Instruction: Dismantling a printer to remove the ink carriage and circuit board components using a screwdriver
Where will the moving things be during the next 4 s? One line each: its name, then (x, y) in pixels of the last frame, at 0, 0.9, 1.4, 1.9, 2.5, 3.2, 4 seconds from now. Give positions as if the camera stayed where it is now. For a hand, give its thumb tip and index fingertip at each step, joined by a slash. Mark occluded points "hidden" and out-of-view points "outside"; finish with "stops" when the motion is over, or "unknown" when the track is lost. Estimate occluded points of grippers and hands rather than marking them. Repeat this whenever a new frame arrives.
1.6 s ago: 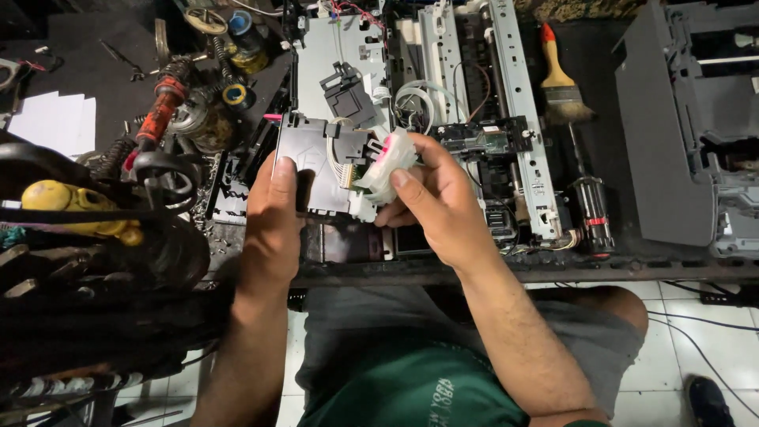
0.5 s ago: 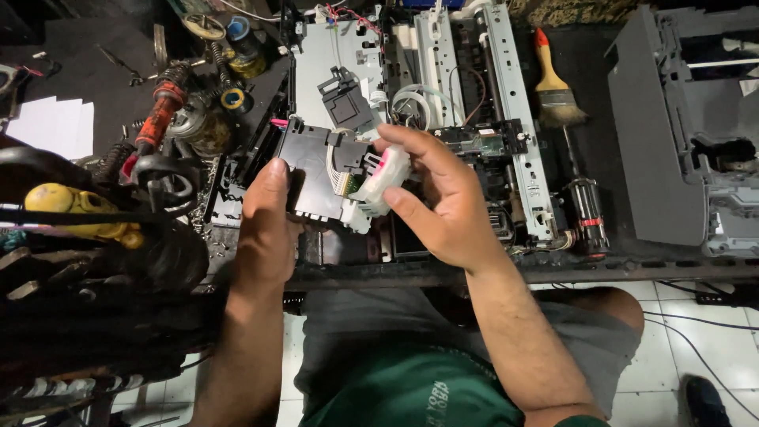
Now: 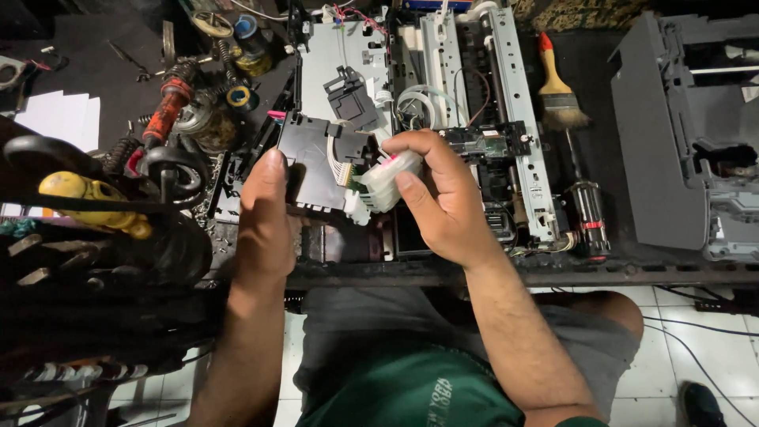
left hand: (280, 159)/(275, 130) (264, 147)/(272, 123) (268, 161)/(269, 124) stops
right hand: (401, 171)/(384, 146) (390, 187)/(378, 151) (385, 192)/(379, 158) (398, 187)/(379, 157) (394, 184)/(379, 166) (382, 199)/(382, 175) (398, 191)/(380, 173)

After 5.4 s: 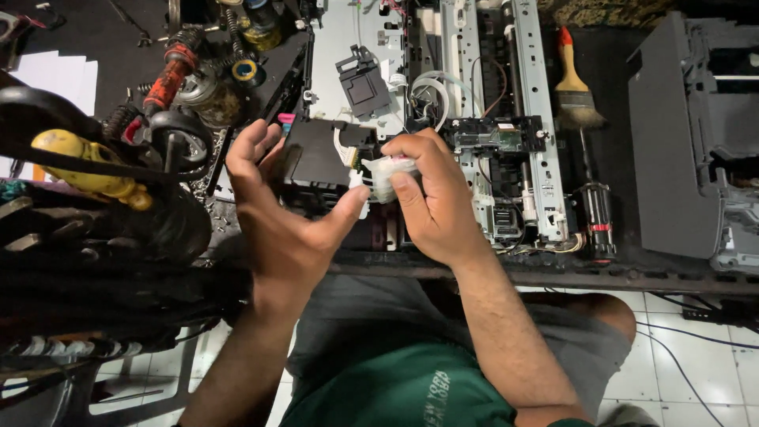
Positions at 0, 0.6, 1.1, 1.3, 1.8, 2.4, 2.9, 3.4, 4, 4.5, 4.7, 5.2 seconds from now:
black ink carriage with white wires: (325, 161) (321, 158) (332, 154) (342, 145) (326, 156) (313, 157) (310, 155) (309, 153) (321, 150) (321, 148) (320, 146) (315, 145)
left hand: (360, 188)/(263, 127) (375, 180)/(367, 161) (361, 171)/(360, 188) (370, 173)/(358, 177) (368, 191)/(296, 124) (363, 188)/(278, 143) (366, 187)/(280, 150) (369, 191)/(281, 149) (369, 182)/(280, 124) (367, 189)/(273, 111) stops
right hand: (397, 170)/(386, 151) (397, 170)/(386, 153) (398, 173)/(389, 151) (399, 174)/(390, 149) (398, 179)/(393, 155) (396, 181)/(393, 158) (398, 183)/(394, 160) (395, 183)/(391, 163) (400, 191)/(389, 159) (399, 186)/(394, 148) stops

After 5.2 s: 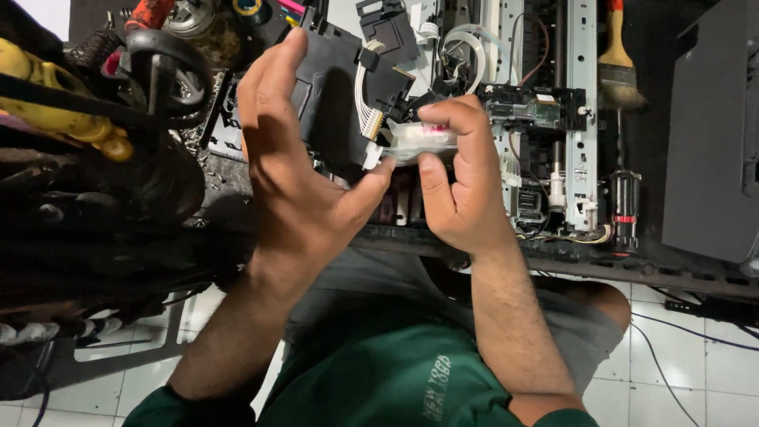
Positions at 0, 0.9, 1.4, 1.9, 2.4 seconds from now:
black ink carriage with white wires: (339, 93) (342, 93) (344, 97) (359, 99) (356, 97)
left hand: (389, 148)/(292, 44) (395, 147)/(290, 46) (391, 151)/(295, 49) (397, 161)/(314, 28) (371, 166)/(309, 23)
right hand: (426, 152)/(425, 114) (419, 155)/(427, 118) (429, 174)/(429, 124) (434, 167)/(427, 124) (442, 158)/(458, 93)

